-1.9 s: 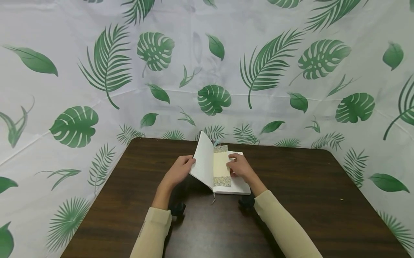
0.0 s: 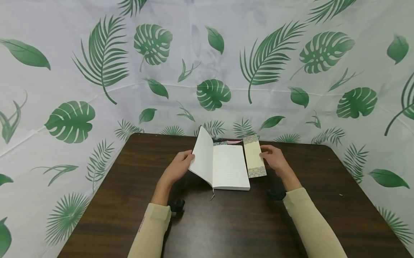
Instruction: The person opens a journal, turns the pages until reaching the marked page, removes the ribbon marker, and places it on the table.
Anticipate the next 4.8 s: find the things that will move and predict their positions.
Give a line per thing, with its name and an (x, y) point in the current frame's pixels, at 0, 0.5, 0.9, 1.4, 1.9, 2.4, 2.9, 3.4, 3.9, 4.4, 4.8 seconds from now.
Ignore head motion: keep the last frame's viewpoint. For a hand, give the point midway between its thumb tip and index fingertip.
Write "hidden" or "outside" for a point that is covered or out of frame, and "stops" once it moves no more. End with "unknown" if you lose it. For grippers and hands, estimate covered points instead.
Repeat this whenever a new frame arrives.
right hand: (262, 150) (263, 154) (264, 155) (251, 150) (224, 164) (217, 175) (226, 176) (227, 178) (230, 180) (236, 171) (238, 154)

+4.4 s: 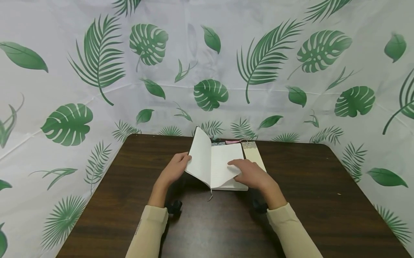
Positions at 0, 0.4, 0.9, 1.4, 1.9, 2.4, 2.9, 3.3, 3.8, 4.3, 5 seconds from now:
right hand: (234, 171) (236, 154) (224, 158) (211, 167) (208, 171) (211, 171) (219, 177) (223, 179) (223, 180) (230, 182) (238, 155)

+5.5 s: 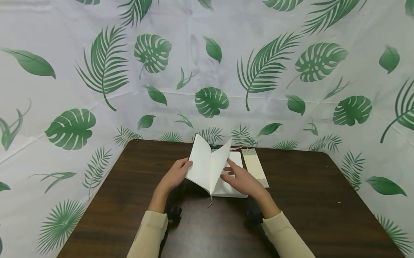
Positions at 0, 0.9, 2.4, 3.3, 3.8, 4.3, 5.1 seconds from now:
right hand: (224, 166) (208, 181) (224, 185) (227, 186) (228, 187) (227, 187) (235, 161)

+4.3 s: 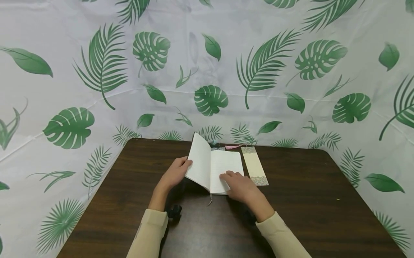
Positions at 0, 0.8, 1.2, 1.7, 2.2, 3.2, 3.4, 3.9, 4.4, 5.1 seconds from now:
right hand: (226, 185) (235, 159) (222, 165) (207, 178) (207, 179) (224, 185) (226, 185) (226, 185) (229, 185) (235, 162)

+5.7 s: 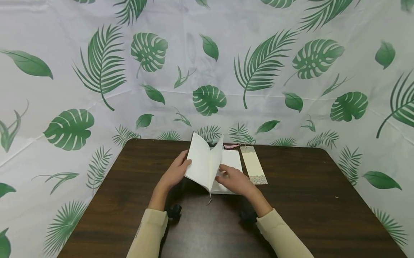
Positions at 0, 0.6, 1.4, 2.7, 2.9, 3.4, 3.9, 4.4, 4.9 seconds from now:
right hand: (218, 170) (208, 178) (215, 181) (226, 183) (227, 183) (231, 175) (233, 158) (212, 176) (208, 180)

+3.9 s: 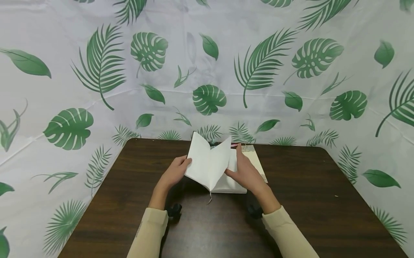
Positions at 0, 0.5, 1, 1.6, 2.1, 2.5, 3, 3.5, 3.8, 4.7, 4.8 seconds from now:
right hand: (233, 157) (212, 175) (208, 179) (213, 180) (222, 184) (223, 183) (224, 183) (227, 182) (232, 174) (209, 171) (205, 176)

